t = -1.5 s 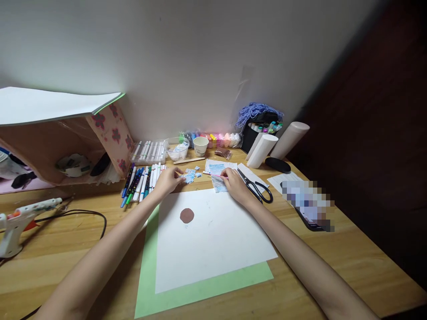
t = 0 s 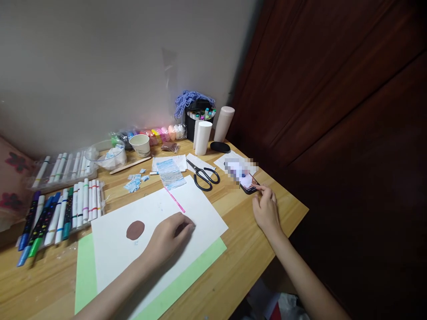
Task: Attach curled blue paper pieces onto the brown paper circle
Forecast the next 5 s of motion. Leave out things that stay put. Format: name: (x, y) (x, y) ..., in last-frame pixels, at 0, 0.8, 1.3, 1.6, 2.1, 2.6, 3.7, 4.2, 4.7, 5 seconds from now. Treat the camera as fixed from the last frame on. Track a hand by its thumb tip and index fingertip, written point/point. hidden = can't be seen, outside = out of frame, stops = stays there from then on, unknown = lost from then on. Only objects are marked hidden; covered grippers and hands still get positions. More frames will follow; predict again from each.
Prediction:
pink quilling tool: (175, 199) (175, 199) (175, 199) (175, 197) (176, 194) (176, 191) (187, 203) (190, 192) (188, 208) (188, 208)
small blue paper piece: hidden hidden hidden hidden (168, 219) (169, 218) (175, 211) (171, 213) stops
left hand: (191, 225)/(194, 229) (190, 224)/(194, 228) (170, 219)/(174, 221) (167, 222)/(173, 220) (169, 223)/(171, 216) (165, 222)/(170, 215) (170, 212)/(173, 204) (164, 210)/(170, 205) (162, 212)/(171, 205) (171, 218)/(173, 210)
right hand: (256, 196)/(255, 187) (255, 195)/(255, 187) (187, 199)/(187, 194) (180, 199)/(175, 198) (186, 202)/(179, 199) (181, 204)/(172, 204) (174, 203)/(179, 202) (181, 187)/(182, 196) (181, 214)/(179, 213) (181, 214)/(181, 213)

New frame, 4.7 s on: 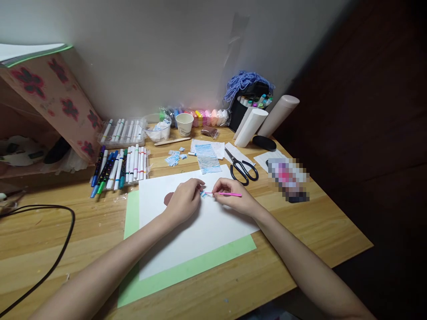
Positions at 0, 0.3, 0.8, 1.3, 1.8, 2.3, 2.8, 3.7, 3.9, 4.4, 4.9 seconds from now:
pink quilling tool: (223, 194) (223, 194) (224, 193) (229, 189) (190, 189) (187, 185) (183, 190) (174, 184) (174, 184) (168, 183) (170, 186)
small blue paper piece: (204, 194) (204, 193) (206, 192) (178, 186) (168, 196) (171, 197) (171, 197) (169, 197) stops
left hand: (197, 190)/(205, 186) (204, 198)/(206, 191) (200, 191)/(203, 189) (177, 183)/(177, 186) (166, 191)/(167, 194) (167, 193)/(170, 196) (167, 193)/(171, 196) (168, 200)/(170, 195) (167, 200)/(170, 194) (169, 197)/(169, 195) (170, 197)/(169, 196)
right hand: (215, 197)/(214, 195) (215, 197)/(215, 196) (214, 196)/(215, 195) (216, 189)/(219, 189) (180, 191)/(179, 192) (178, 191)/(177, 193) (176, 194)/(174, 199) (167, 192)/(169, 198) (165, 193)/(171, 197) (163, 195)/(168, 194) (161, 192)/(172, 194)

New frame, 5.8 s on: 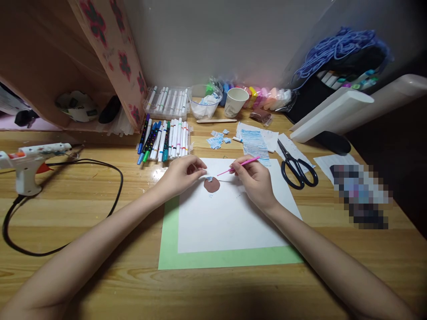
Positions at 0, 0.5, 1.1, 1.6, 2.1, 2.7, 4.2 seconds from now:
pink quilling tool: (240, 165) (236, 170) (255, 162) (305, 174) (345, 182) (295, 179) (289, 184)
left hand: (206, 174)/(206, 172) (208, 180)/(206, 179) (204, 160)/(203, 165) (215, 144)/(211, 143) (218, 138)/(210, 142) (216, 139)/(210, 142) (218, 139)/(217, 142)
right hand: (233, 163)/(232, 170) (229, 170)/(227, 175) (250, 158)/(243, 163) (294, 167)/(280, 163) (322, 176)/(336, 177) (277, 183)/(278, 179) (271, 190)/(274, 188)

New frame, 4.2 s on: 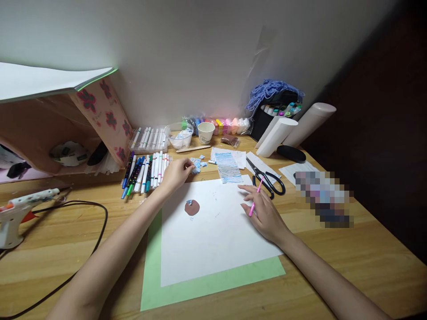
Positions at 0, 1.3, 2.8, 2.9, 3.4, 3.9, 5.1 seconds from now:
pink quilling tool: (256, 198) (250, 188) (238, 196) (235, 197) (221, 196) (219, 198) (215, 202)
small blue paper piece: (193, 166) (228, 193) (208, 200) (201, 198) (199, 202) stops
left hand: (194, 166)/(194, 168) (229, 193)/(227, 195) (206, 200)/(204, 202) (199, 196)/(196, 199) (201, 201)/(198, 197) (199, 204)/(194, 198) (193, 202)/(195, 196)
right hand: (243, 205)/(245, 204) (232, 193)/(246, 196) (238, 186)/(235, 195) (237, 187)/(231, 196) (224, 181)/(219, 197) (219, 183)/(216, 199) (212, 191)/(211, 204)

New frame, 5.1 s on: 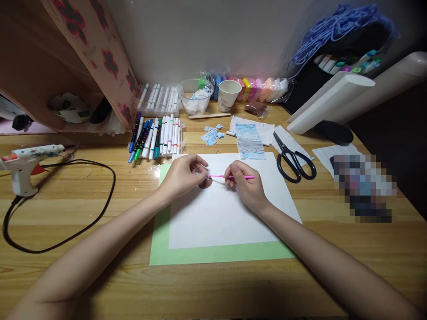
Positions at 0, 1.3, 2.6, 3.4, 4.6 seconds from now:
pink quilling tool: (233, 177) (215, 165) (230, 162) (226, 164) (231, 164)
left hand: (204, 175)/(207, 168) (192, 170)/(196, 170) (193, 174)/(197, 172) (201, 173)/(203, 173) (207, 170)/(206, 174)
right hand: (231, 164)/(226, 179) (200, 159)/(215, 173) (219, 162)/(227, 172) (216, 160)/(224, 172) (222, 161)/(229, 171)

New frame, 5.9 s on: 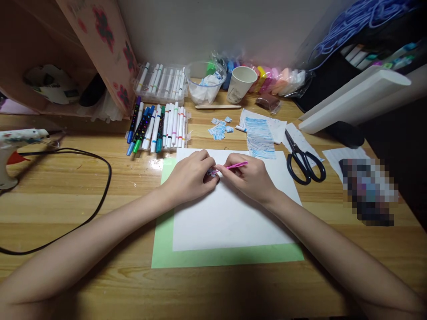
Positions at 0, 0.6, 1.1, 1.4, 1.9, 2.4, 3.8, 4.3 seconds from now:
pink quilling tool: (231, 167) (247, 160) (241, 162) (258, 165) (264, 153) (263, 154) (261, 168) (257, 164)
small blue paper piece: hidden hidden hidden hidden (216, 130) (217, 124) (239, 174) (230, 174)
left hand: (215, 174)/(213, 174) (215, 174)/(213, 174) (215, 176)/(212, 171) (215, 174)/(212, 169) (218, 131)/(214, 128) (221, 126)/(218, 123) (231, 172)/(236, 176) (222, 167)/(224, 171)
right hand: (219, 167)/(233, 176) (232, 160)/(240, 173) (229, 160)/(236, 172) (246, 162)/(250, 175) (261, 146)/(258, 160) (260, 146)/(257, 161) (247, 168)/(242, 176) (243, 163)/(237, 172)

